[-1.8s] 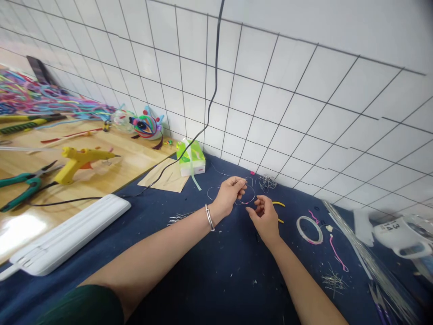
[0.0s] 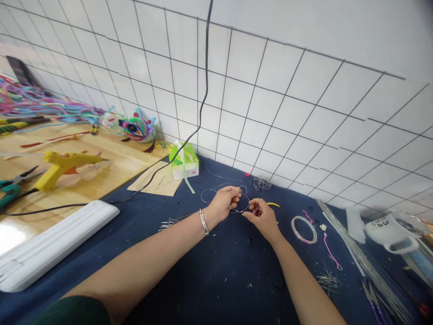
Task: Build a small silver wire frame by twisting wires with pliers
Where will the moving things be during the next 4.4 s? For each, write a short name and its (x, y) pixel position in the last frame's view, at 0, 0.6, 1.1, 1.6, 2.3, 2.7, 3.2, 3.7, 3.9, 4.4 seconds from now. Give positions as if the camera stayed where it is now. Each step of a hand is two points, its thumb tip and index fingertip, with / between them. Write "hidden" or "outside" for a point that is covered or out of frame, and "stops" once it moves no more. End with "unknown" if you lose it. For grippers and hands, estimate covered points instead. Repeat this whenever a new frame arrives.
silver wire loop frame: (240, 200) (242, 204) (243, 207) (245, 208) (243, 206) (242, 204) (243, 205) (246, 211) (246, 209) (245, 206)
left hand: (241, 190)/(241, 192) (244, 192)/(243, 194) (245, 197)/(245, 198) (246, 198)/(246, 199) (245, 197)/(244, 198) (243, 194)/(242, 195) (243, 194)/(243, 195) (247, 199)/(246, 201) (246, 197)/(245, 200) (243, 195)/(244, 198)
right hand: (246, 213)/(250, 204) (247, 214)/(249, 209) (252, 209)/(250, 208) (254, 207)/(251, 211) (257, 204)/(251, 210) (252, 208)/(247, 208) (253, 207)/(251, 209) (257, 202)/(253, 208) (254, 205)/(252, 208) (252, 205)/(251, 206)

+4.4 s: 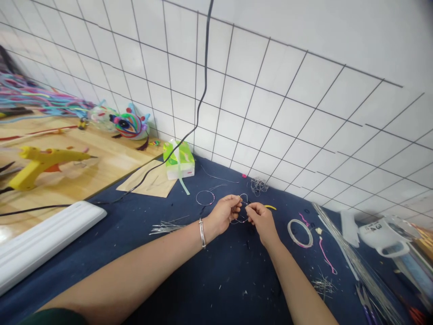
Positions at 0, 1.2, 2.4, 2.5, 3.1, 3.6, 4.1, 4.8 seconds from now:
silver wire loop frame: (242, 209) (244, 216) (246, 223) stops
yellow-handled pliers: (269, 208) (261, 211) (269, 231) (268, 232) (270, 233) (270, 234) (269, 237) (272, 232)
left hand: (240, 198)/(240, 201) (244, 204)/(244, 205) (251, 211)/(250, 215) stops
right hand: (249, 208)/(248, 210) (261, 214)/(263, 212) (272, 236)/(267, 242) (271, 237)/(267, 244) (273, 238)/(268, 246) (272, 239)/(269, 247) (268, 241)/(269, 250) (273, 237)/(270, 238)

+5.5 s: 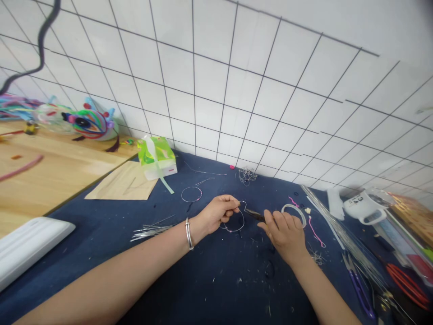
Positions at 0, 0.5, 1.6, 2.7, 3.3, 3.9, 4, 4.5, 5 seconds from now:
silver wire loop frame: (235, 218) hidden (236, 220) (232, 227) stops
yellow-handled pliers: (261, 216) (261, 218) (261, 218) (259, 223) stops

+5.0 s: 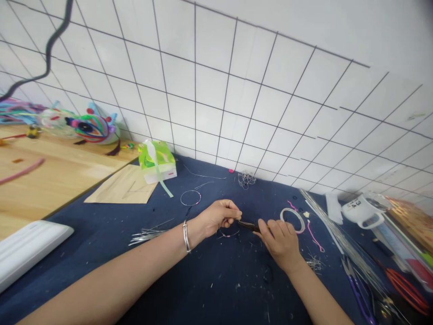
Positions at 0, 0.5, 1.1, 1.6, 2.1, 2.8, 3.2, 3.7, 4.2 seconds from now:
silver wire loop frame: (230, 227) (230, 228) (230, 223) (232, 221) (232, 221) (232, 225) (232, 221) (237, 239) (235, 243)
yellow-handled pliers: (256, 227) (256, 228) (256, 228) (257, 230) (258, 232) (258, 234) (264, 223) (258, 224) (262, 225)
right hand: (260, 233)/(259, 222) (261, 233)/(259, 222) (257, 233)/(259, 223) (256, 234)/(258, 227) (255, 235)/(256, 230) (255, 239)/(255, 234) (260, 229)/(264, 219) (244, 249)/(249, 231) (247, 250)/(248, 240)

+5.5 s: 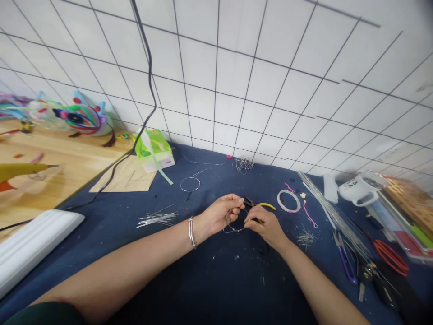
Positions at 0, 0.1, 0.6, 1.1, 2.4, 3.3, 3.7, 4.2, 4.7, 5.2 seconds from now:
silver wire loop frame: (235, 222) (235, 222) (232, 221) (233, 218) (242, 230) (243, 231) (242, 227) (239, 225) (238, 225) (237, 217)
left hand: (243, 202)/(241, 203) (243, 201)/(241, 202) (241, 198)/(238, 200) (238, 196)/(236, 198) (247, 208)/(244, 211) (248, 206)/(245, 210) (246, 205)/(244, 208) (246, 205)/(244, 207) (246, 208)/(244, 209) (241, 197)/(239, 199)
right hand: (246, 223)/(246, 224) (247, 220)/(247, 222) (242, 227)/(244, 217) (245, 224)/(242, 213) (251, 212)/(249, 220) (249, 216)/(247, 216) (251, 216)/(250, 214) (251, 217)/(248, 221) (250, 217)/(248, 222) (252, 220)/(256, 210)

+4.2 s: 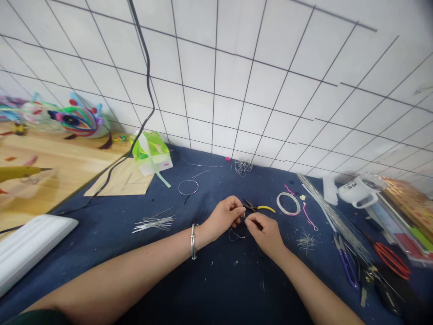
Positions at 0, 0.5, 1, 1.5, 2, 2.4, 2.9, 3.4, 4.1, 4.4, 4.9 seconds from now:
silver wire loop frame: (238, 229) (237, 229) (236, 221) (231, 215) (233, 216) (230, 214) (230, 214) (230, 213) (230, 215) (231, 214) (235, 213)
yellow-handled pliers: (258, 209) (258, 209) (256, 213) (255, 212) (261, 212) (256, 216) (256, 217) (255, 218) (254, 217) (254, 218) (258, 214)
left hand: (245, 209)/(243, 211) (246, 212)/(244, 212) (240, 200)/(238, 202) (238, 196)/(236, 198) (238, 198)/(236, 198) (238, 199)/(236, 199) (238, 200)/(237, 202) (238, 201)/(238, 202) (238, 200)/(238, 202) (238, 201)/(238, 202) (239, 200)/(241, 199)
right hand: (250, 221)/(247, 225) (249, 221)/(247, 226) (251, 224)/(255, 213) (254, 220)/(256, 203) (258, 217)/(258, 210) (254, 222)/(253, 213) (254, 222)/(253, 213) (254, 223)/(252, 216) (254, 222)/(252, 219) (254, 222)/(252, 219) (257, 219)/(255, 217)

